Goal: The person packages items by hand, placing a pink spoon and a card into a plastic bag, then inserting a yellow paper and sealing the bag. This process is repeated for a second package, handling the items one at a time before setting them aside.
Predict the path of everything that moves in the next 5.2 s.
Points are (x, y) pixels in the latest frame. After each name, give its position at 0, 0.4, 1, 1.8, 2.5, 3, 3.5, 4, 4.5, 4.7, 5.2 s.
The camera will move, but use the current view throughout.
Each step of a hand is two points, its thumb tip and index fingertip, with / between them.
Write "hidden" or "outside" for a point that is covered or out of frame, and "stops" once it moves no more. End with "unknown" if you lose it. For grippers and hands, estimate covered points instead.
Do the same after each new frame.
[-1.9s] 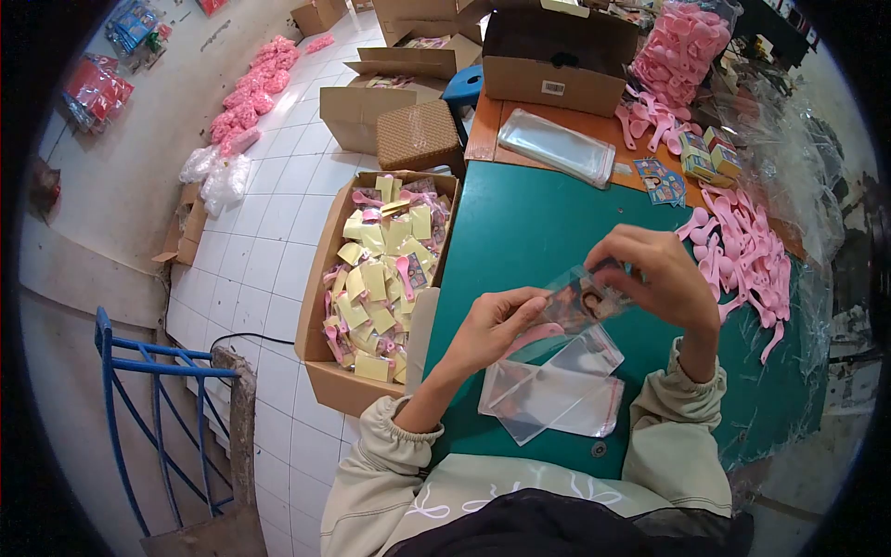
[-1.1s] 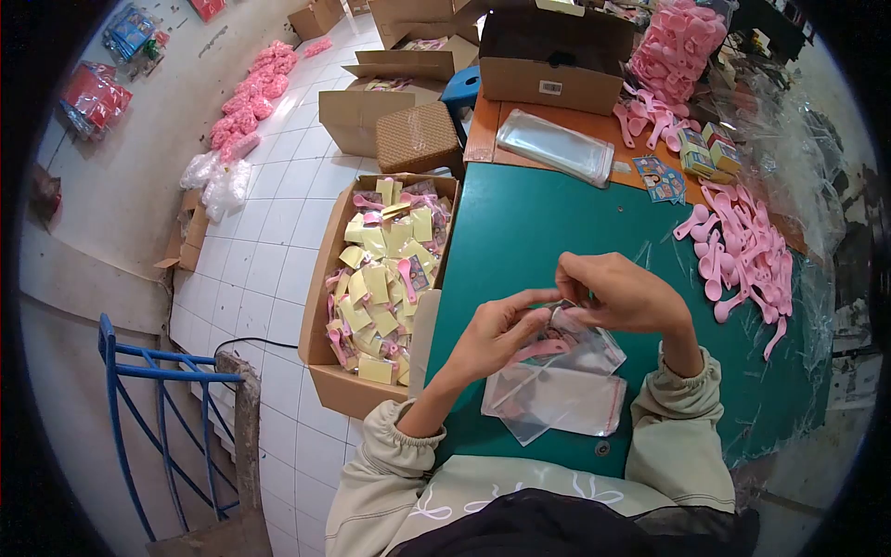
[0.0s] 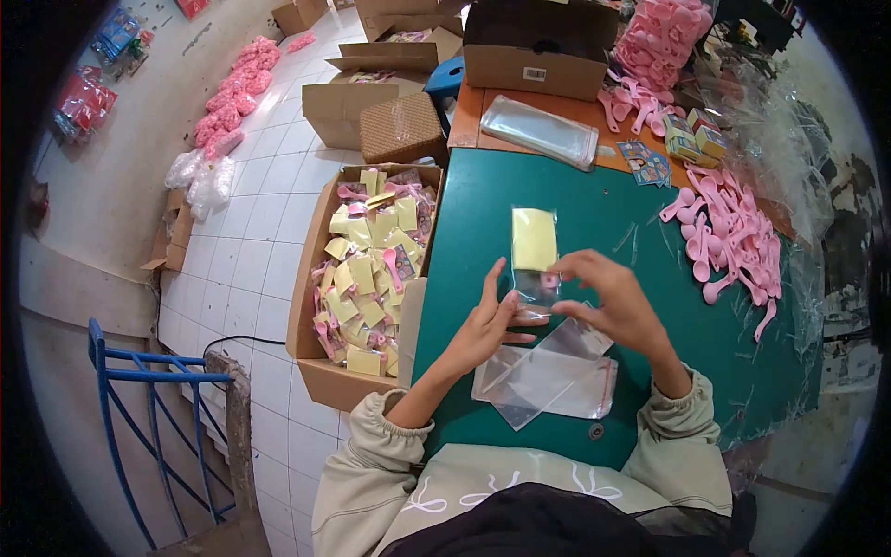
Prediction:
picture card with yellow back: (533, 240) (527, 239) (528, 255) (534, 250) (532, 257) (530, 259) (473, 263) hidden hidden hidden hidden
pink plastic spoon: (547, 276) (542, 282) (535, 291) (552, 285) (551, 295) (548, 296) (479, 310) hidden hidden hidden hidden
clear plastic bag: (533, 262) (527, 257) (527, 266) (535, 261) (532, 262) (530, 263) (473, 271) hidden hidden hidden hidden
pink plastic spoon: hidden hidden hidden hidden hidden hidden hidden hidden (647, 201) (598, 252) (591, 278)
clear plastic bag: hidden hidden hidden hidden hidden hidden (546, 363) (546, 363) (546, 363) (540, 351) (544, 335)
left hand: (514, 294)/(506, 263) (508, 309)/(498, 265) (507, 305)/(497, 261) (510, 309)/(516, 285) (520, 303)/(511, 296) (518, 296)/(508, 286) (448, 303)/(446, 261) (493, 313)/(487, 293) (550, 324)/(558, 297) (543, 313)/(545, 296) (545, 290)/(543, 285)
right hand: (561, 301)/(563, 273) (528, 326)/(531, 311) (548, 351)/(556, 337) (562, 300)/(566, 291) (561, 289)/(565, 288) (559, 291)/(558, 267) (652, 223)/(643, 210) (682, 203)/(678, 196) (673, 194)/(671, 187) (629, 232)/(624, 223) (608, 256)/(605, 246)

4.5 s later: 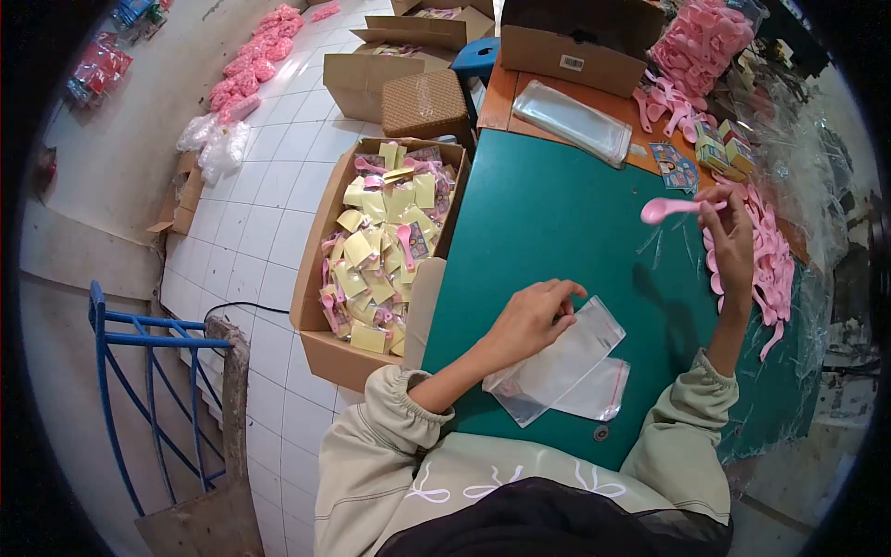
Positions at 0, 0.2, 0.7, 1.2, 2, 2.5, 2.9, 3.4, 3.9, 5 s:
pink plastic spoon: (679, 207) (629, 254) (618, 280) (617, 274) (613, 253) (589, 268) (541, 296) (532, 288) (532, 304) (541, 324)
clear plastic bag: (560, 359) (556, 348) (562, 332) (561, 335) (559, 298) (565, 291) (559, 263) (551, 261) (554, 289) (564, 303)
picture card with yellow back: hidden hidden hidden hidden hidden hidden (671, 163) (629, 172) (609, 263) (605, 312)
left hand: (570, 321)/(581, 294) (563, 309)/(567, 292) (568, 286)/(566, 281) (568, 286)/(567, 276) (569, 281)/(564, 253) (561, 273)/(568, 281) (542, 241)/(566, 253) (531, 231)/(553, 229) (547, 263)/(561, 267) (560, 293)/(568, 291)
right hand: (706, 205)/(705, 198) (663, 239)/(658, 228) (638, 259)/(635, 249) (638, 247)/(643, 233) (643, 229)/(656, 217) (616, 247)/(623, 239) (666, 163)/(676, 159) (671, 176)/(663, 157) (636, 241)/(626, 227) (631, 295)/(623, 280)

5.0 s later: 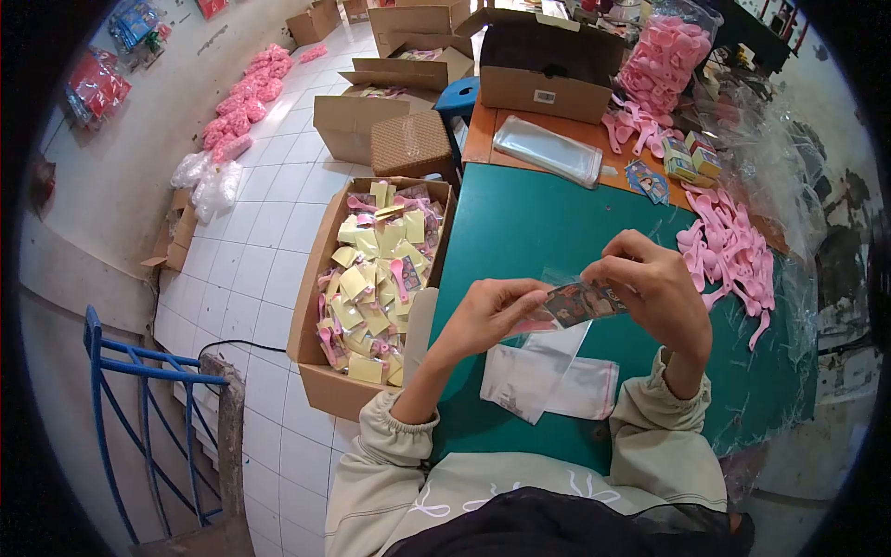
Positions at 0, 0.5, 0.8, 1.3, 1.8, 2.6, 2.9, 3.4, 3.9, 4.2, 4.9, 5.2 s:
pink plastic spoon: (529, 324) (526, 319) (528, 328) (549, 305) (555, 252) (541, 274) (540, 283) (541, 286) (540, 290) (548, 301) stops
clear plastic bag: (548, 305) (547, 299) (540, 309) (558, 292) (558, 247) (529, 258) (528, 263) (526, 271) (526, 270) (533, 279) (526, 277) (525, 277)
picture card with yellow back: (583, 302) (558, 290) (549, 297) (557, 283) (557, 240) (529, 240) (527, 248) (524, 252) (524, 254) (531, 268) stops
left hand: (543, 294)/(551, 294) (544, 282)/(537, 235) (532, 295)/(521, 247) (527, 296)/(513, 245) (511, 282)/(492, 247) (507, 302)/(498, 270) (509, 301)/(503, 267) (511, 305)/(513, 275) (511, 307)/(527, 307) (514, 322)/(517, 313) (515, 319)/(506, 309) (514, 315)/(504, 307)
right hand: (604, 286)/(596, 272) (568, 293)/(569, 276) (563, 293)/(572, 284) (583, 285)/(595, 287) (575, 267)/(577, 252) (523, 324)/(527, 312) (517, 330)/(518, 320) (624, 314)/(626, 306) (569, 314)/(566, 281) (552, 321)/(559, 306) (552, 303)/(557, 303) (551, 300)/(559, 299)

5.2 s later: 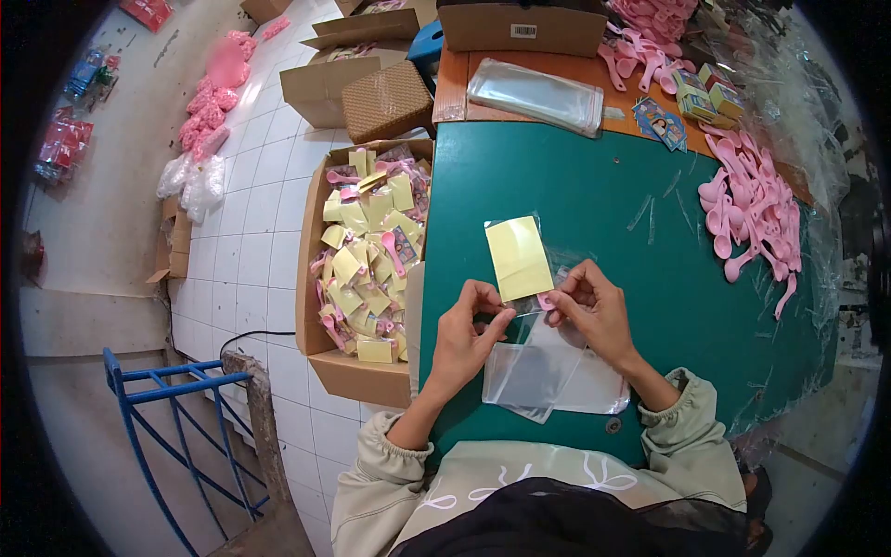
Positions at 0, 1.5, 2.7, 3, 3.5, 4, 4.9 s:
pink plastic spoon: hidden (568, 267) (572, 266) (586, 278) (623, 227) (606, 226) (608, 247)
clear plastic bag: hidden (546, 356) (546, 356) (546, 356) (544, 345) (529, 295) (548, 316)
left hand: (510, 311)/(497, 302) (577, 266)/(599, 267) (570, 285)/(570, 291) (585, 297)/(580, 300) (554, 288)/(545, 266) (546, 267)/(530, 232) (566, 292)/(562, 249)
right hand: (553, 292)/(563, 289) (621, 307)/(622, 294) (768, 236)/(781, 217) (708, 245)/(711, 197) (655, 200)/(648, 188) (639, 207)/(640, 197) (647, 220)/(658, 212)

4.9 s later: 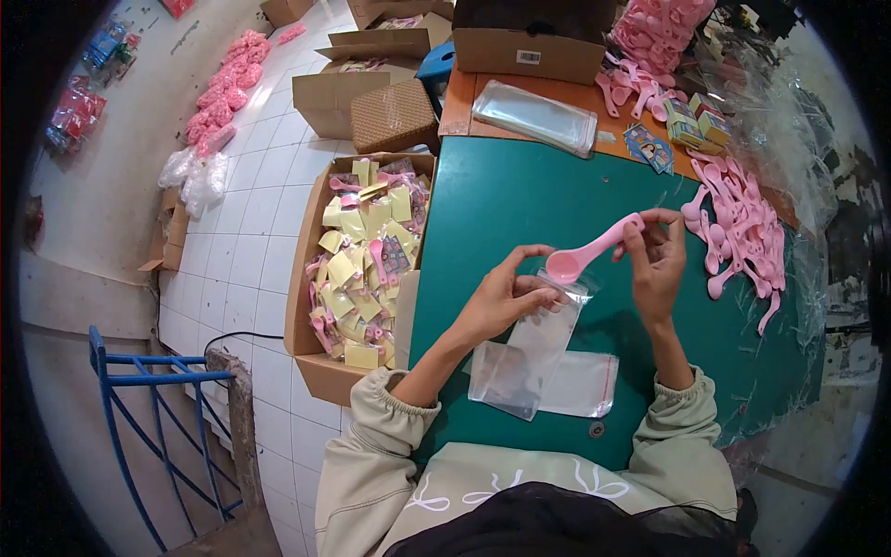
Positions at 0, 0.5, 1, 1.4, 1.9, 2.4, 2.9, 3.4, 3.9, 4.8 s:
pink plastic spoon: (593, 249) (576, 270) (522, 300) (499, 297) (501, 302) (499, 309) (502, 306) (516, 312) (523, 332) (542, 285)
clear plastic bag: (537, 301) (544, 299) (534, 274) (514, 258) (519, 273) (498, 303) (496, 293) (517, 300) (535, 319) (534, 273)
picture card with yellow back: hidden hidden hidden (653, 150) (634, 150) (597, 241) (574, 260) (584, 281) (556, 303) (545, 260)
blue picture card: hidden hidden hidden hidden (646, 177) (589, 273) stops
left hand: (554, 291)/(551, 253) (550, 288)/(547, 249) (528, 254)/(547, 270) (497, 244)/(515, 249) (507, 253)/(525, 258) (510, 260)/(528, 263) (513, 262)/(524, 263) (527, 272)/(535, 274) (547, 296)/(554, 275) (505, 283)/(508, 249)
right hand: (629, 225)/(640, 218) (605, 243)/(618, 232) (597, 284)/(571, 256) (657, 159)/(662, 145) (663, 166)/(663, 153) (634, 240)/(618, 215) (617, 242)/(592, 219) (622, 267)/(597, 244) (575, 305)/(571, 282) (578, 264)/(588, 260)

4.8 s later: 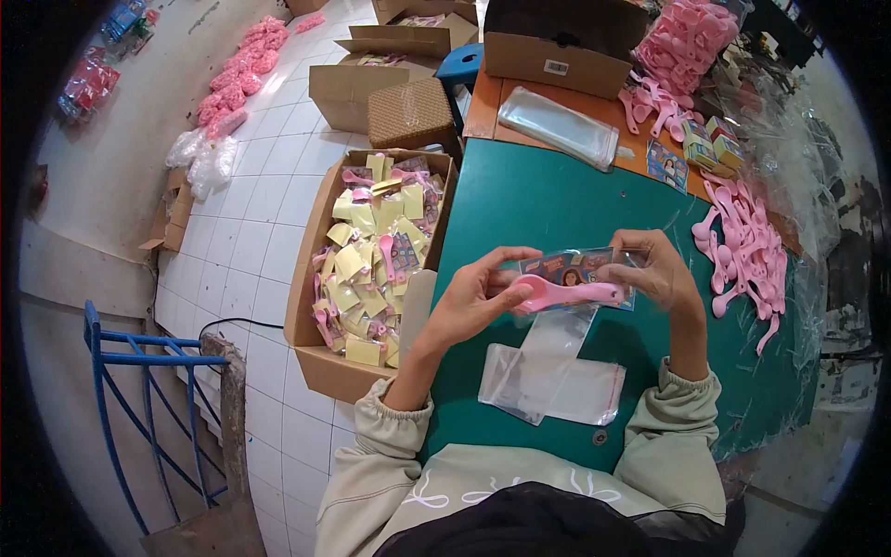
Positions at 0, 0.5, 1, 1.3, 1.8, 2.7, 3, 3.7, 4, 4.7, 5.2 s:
pink plastic spoon: (564, 292) (566, 232) (556, 261) (550, 277) (548, 285) (540, 293) (549, 304) (546, 308) (544, 310) hidden hidden
clear plastic bag: (569, 280) (570, 229) (531, 260) (532, 260) (531, 258) (529, 270) (532, 281) (528, 272) (527, 272) hidden hidden
picture card with yellow back: (568, 269) (563, 218) (530, 241) (530, 241) (529, 244) (527, 251) (531, 262) (528, 265) (527, 265) hidden hidden
left hand: (529, 288)/(532, 255) (523, 268)/(511, 236) (515, 316)/(511, 278) (512, 314)/(497, 270) (512, 307)/(493, 261) (508, 315)/(521, 312) (505, 327)/(508, 310) (515, 313)/(504, 305) (513, 314)/(507, 295) (411, 271)/(398, 240) (522, 305)/(518, 270)
right hand: (600, 275)/(608, 271) (583, 259)/(591, 239) (546, 333)/(546, 314) (535, 338)/(539, 321) (524, 340)/(529, 330) (557, 330)/(561, 299) (555, 325)/(561, 312) (554, 309)/(559, 308) (553, 310)/(557, 295) (703, 235)/(703, 220) (737, 225)/(738, 211)

